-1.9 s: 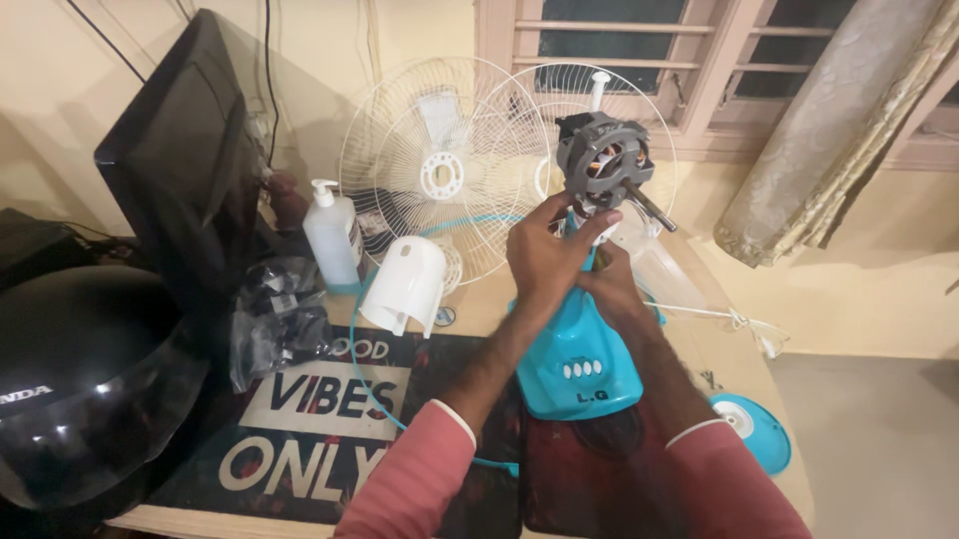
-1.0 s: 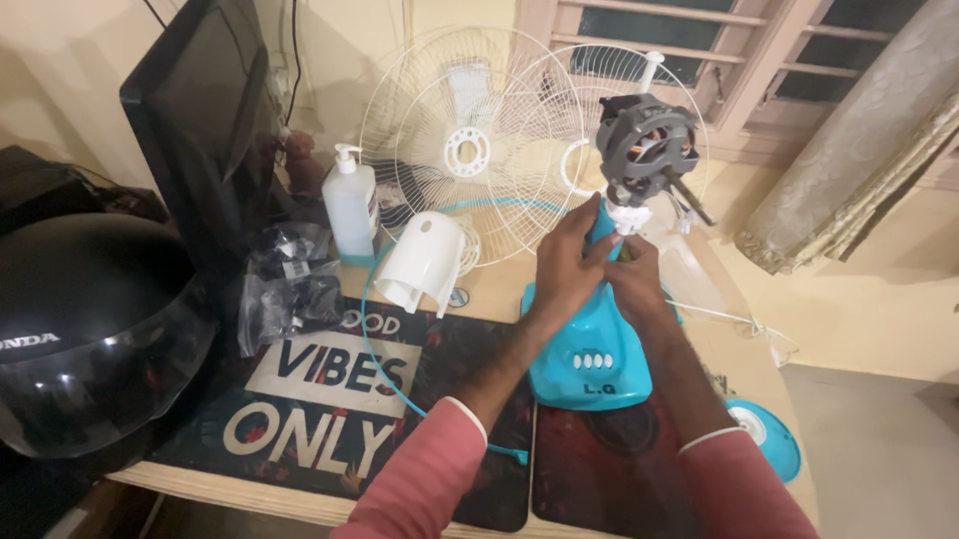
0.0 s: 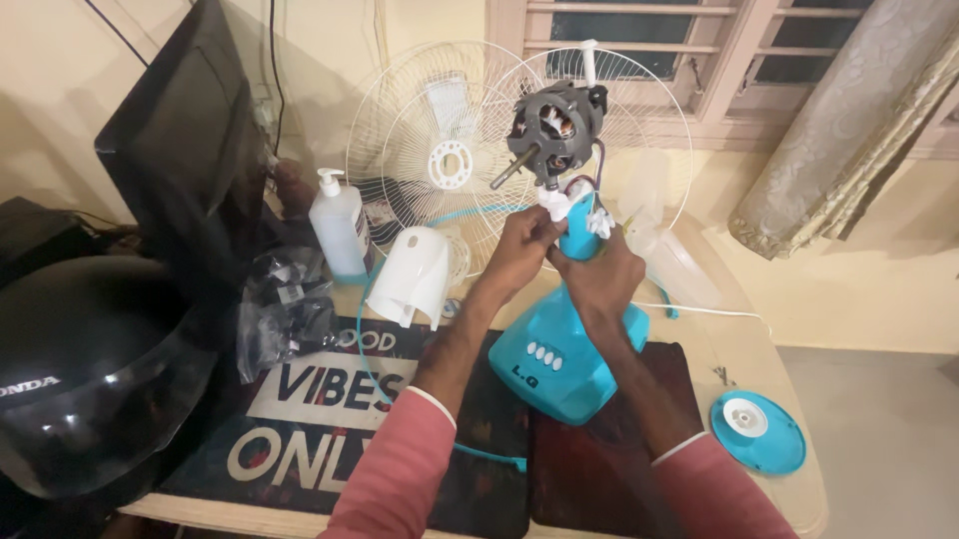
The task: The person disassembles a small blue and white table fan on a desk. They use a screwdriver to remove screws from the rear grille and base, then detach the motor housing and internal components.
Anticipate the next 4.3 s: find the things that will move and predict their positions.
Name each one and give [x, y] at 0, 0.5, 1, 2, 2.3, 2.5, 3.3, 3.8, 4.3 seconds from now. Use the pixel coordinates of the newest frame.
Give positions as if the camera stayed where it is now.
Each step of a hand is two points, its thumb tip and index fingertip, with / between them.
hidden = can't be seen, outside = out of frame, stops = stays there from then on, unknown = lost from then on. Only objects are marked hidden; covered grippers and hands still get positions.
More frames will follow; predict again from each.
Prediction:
blue table fan body with motor: [575, 277] [580, 284] [590, 290] [593, 294] [590, 294] [589, 295] [597, 289] stops
yellow-handled screwdriver: [620, 243] [621, 251] [621, 258] [623, 267] [622, 267] [619, 267] [660, 282] hidden hidden
left hand: [564, 223]/[565, 230] [579, 234]/[576, 210] [592, 240]/[583, 231] [591, 242]/[592, 232] [585, 242]/[586, 241] [590, 238]/[592, 237] [606, 230]/[601, 215] stops
right hand: [548, 243]/[590, 227] [564, 249]/[600, 231] [577, 250]/[604, 239] [576, 263]/[603, 262] [576, 264]/[601, 251] [575, 265]/[600, 256] [642, 248]/[648, 238] [632, 234]/[628, 254] [635, 226]/[625, 261]

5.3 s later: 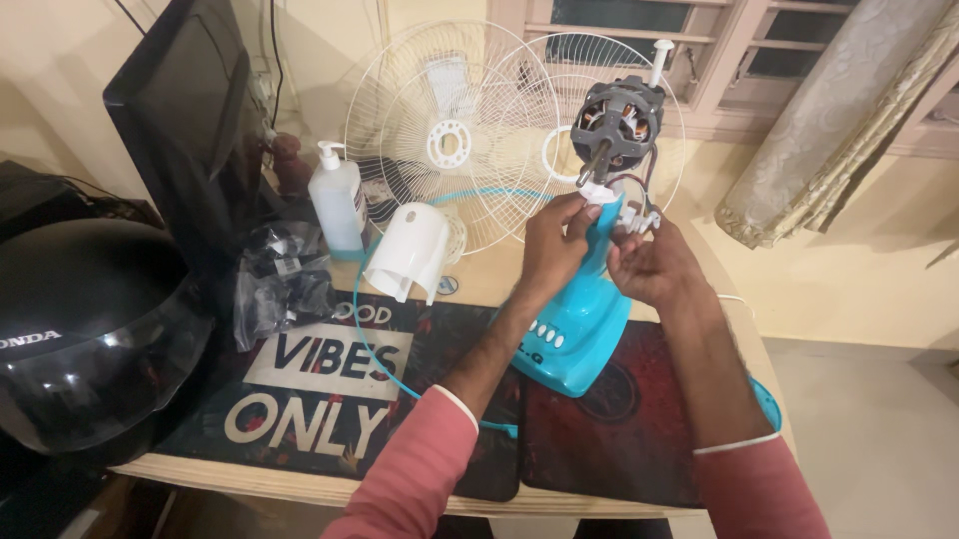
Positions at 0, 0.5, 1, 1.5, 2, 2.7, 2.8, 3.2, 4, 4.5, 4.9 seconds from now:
left hand: [592, 209]/[594, 201] [595, 212]/[594, 210] [593, 214]/[595, 207] [586, 222]/[589, 224] [608, 214]/[602, 201] [611, 205]/[600, 201] [611, 204]/[599, 202] [610, 196]/[596, 194] [620, 181]/[604, 195] [625, 187]/[604, 193] [621, 184]/[600, 183]
right hand: [645, 200]/[630, 220] [632, 207]/[620, 216] [620, 228]/[621, 221] [621, 225]/[633, 214] [642, 208]/[630, 236] [642, 208]/[622, 222] [639, 206]/[621, 214] [638, 239]/[638, 213] [633, 235]/[629, 212] [626, 235]/[615, 220] [635, 229]/[625, 217]

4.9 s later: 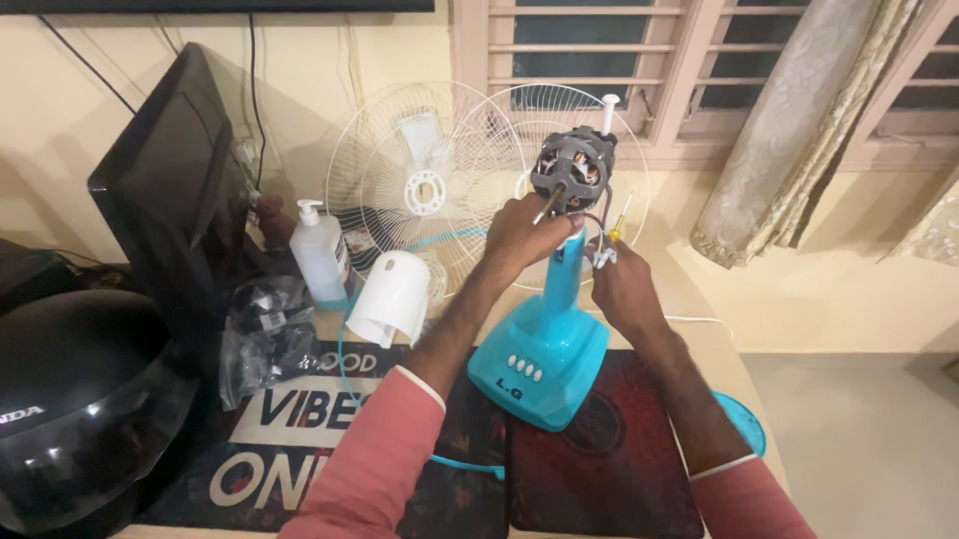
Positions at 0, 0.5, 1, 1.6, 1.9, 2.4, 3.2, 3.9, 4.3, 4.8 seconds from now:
blue table fan body with motor: [562, 281] [561, 282] [561, 280] [560, 285] [560, 286] [559, 284] [558, 282] [550, 283] [543, 286] [542, 287]
yellow-handled screwdriver: [619, 225] hidden hidden [618, 239] [618, 248] hidden hidden [587, 279] [584, 257] [589, 267]
left hand: [580, 222]/[563, 222] [580, 222]/[565, 218] [578, 223]/[562, 227] [575, 225]/[561, 228] [576, 226]/[563, 225] [575, 223]/[560, 227] [570, 222]/[552, 214] [561, 213]/[549, 197] [538, 212]/[546, 217] [534, 223]/[539, 211]
right hand: [600, 262]/[589, 252] [597, 257]/[590, 262] [601, 255]/[587, 267] [582, 263]/[589, 262] [587, 244]/[591, 273] [596, 234]/[583, 256] [597, 252]/[581, 265] [548, 290]/[575, 235] [540, 279]/[567, 237] [540, 286]/[567, 246]

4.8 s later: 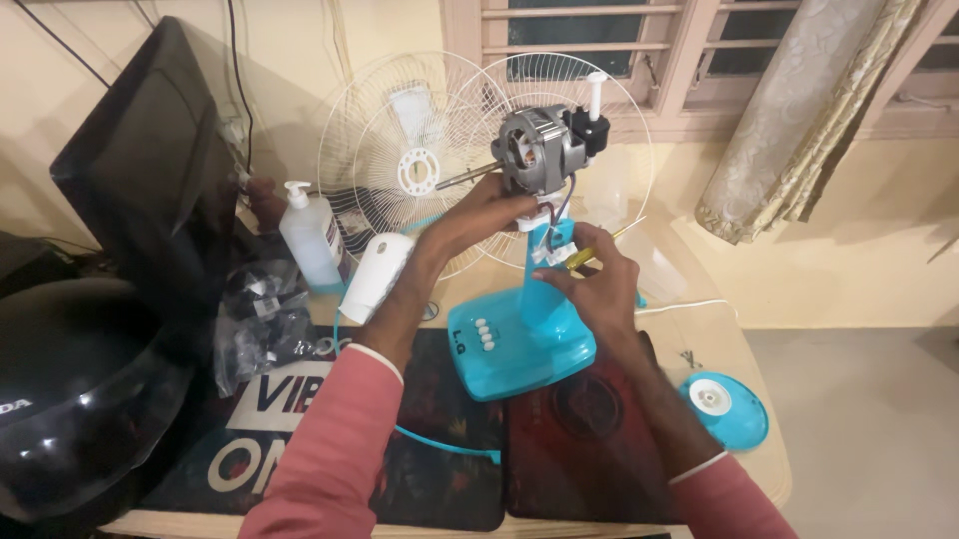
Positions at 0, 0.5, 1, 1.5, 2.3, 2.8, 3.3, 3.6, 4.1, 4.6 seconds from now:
yellow-handled screwdriver: [592, 252] [596, 257] [597, 258] [603, 250] [587, 250] [603, 251] [629, 315] [625, 319] [623, 322] [631, 338]
left hand: [533, 205]/[539, 191] [525, 208]/[535, 199] [527, 209]/[533, 204] [521, 204]/[532, 193] [528, 206]/[539, 196] [522, 204]/[532, 192] [537, 211]/[532, 186] [563, 220]/[545, 189] [554, 213]/[543, 182] [570, 207]/[560, 223]
right hand: [539, 272]/[569, 229] [541, 273]/[573, 232] [539, 272]/[570, 230] [541, 265]/[562, 238] [541, 264]/[565, 244] [538, 266]/[564, 239] [577, 315]/[593, 301] [571, 324]/[586, 305] [570, 331]/[582, 310] [573, 339]/[593, 320]

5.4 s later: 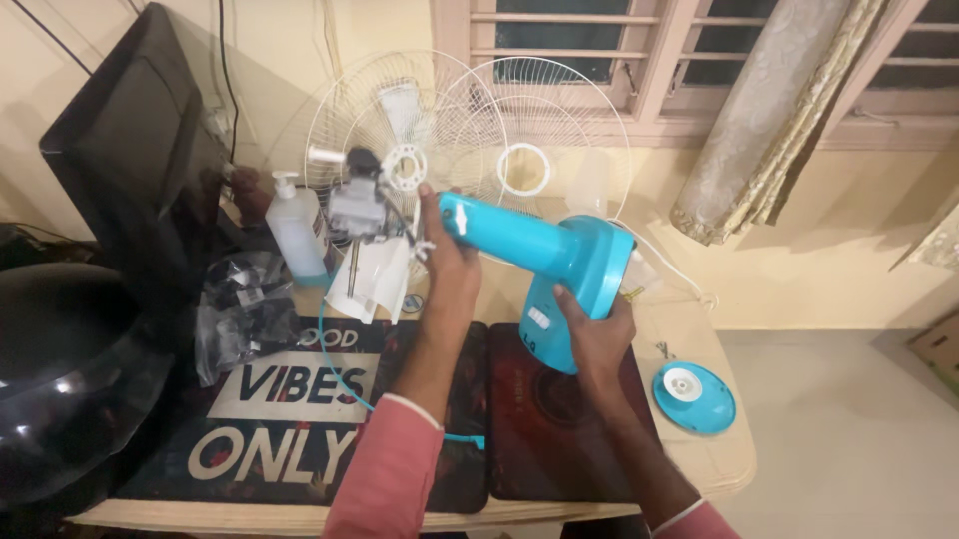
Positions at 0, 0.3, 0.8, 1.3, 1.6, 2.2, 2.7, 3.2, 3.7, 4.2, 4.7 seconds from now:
blue table fan body with motor: [517, 240] [520, 243] [523, 269] [561, 292] [569, 289] [565, 285] [565, 288] [567, 292] [564, 303] [566, 299] [573, 294]
yellow-handled screwdriver: [623, 312] [630, 306] [623, 357] [615, 414] [618, 402] [770, 381] [704, 348] [697, 337] [708, 353] [669, 365] [670, 367]
white round plastic nut: [682, 383] [682, 383] [682, 383] [682, 383] [682, 383] [682, 383] [681, 371] [673, 353] [672, 364] stops
blue round grille cap: [695, 398] [695, 398] [695, 398] [695, 398] [695, 398] [695, 398] [672, 378] [672, 353] stops
left hand: [420, 195]/[443, 189] [432, 186]/[451, 182] [471, 176]/[482, 191] [570, 191]/[568, 208] [581, 197]/[580, 213] [578, 200]/[578, 217] [582, 206]/[582, 224] [583, 211]/[582, 229] [569, 232]/[567, 245] [575, 230]/[571, 243] [591, 233]/[586, 247]
right hand: [561, 289]/[582, 290] [565, 300]/[591, 289] [568, 343]/[583, 326] [558, 380]/[563, 374] [563, 369]/[585, 363] [721, 363]/[721, 379] [669, 409]/[678, 346] [661, 384]/[671, 344] [659, 361]/[666, 341] [596, 396]/[625, 336] [597, 392]/[623, 343]

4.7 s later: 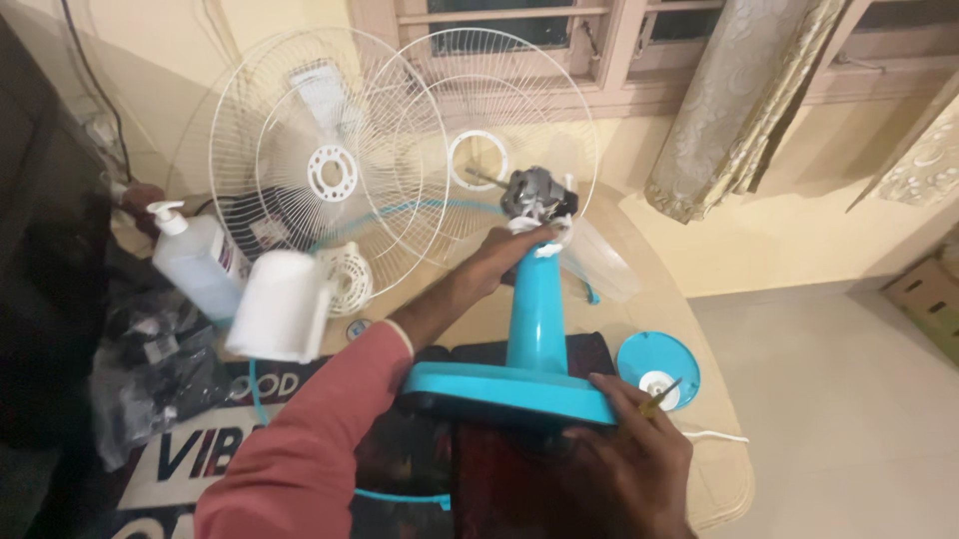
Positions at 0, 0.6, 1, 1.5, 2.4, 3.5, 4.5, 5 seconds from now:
blue table fan body with motor: [536, 311] [515, 302] [509, 292] [506, 294] [493, 299] [493, 311] [501, 315] [501, 318]
yellow-handled screwdriver: [653, 401] [615, 371] [603, 356] [594, 339] [594, 325] [657, 286] [533, 324] [676, 313]
left hand: [552, 233]/[549, 247] [518, 227]/[519, 239] [508, 223]/[513, 239] [488, 233]/[505, 254] [376, 345]/[408, 342] [437, 316]/[429, 295] [442, 325]/[433, 311] [439, 327]/[429, 312]
right hand: [572, 436]/[597, 377] [556, 398]/[568, 345] [548, 381]/[556, 328] [543, 372]/[551, 322] [513, 372]/[552, 306] [597, 296]/[590, 262] [557, 350]/[553, 325] [654, 301]/[660, 288]

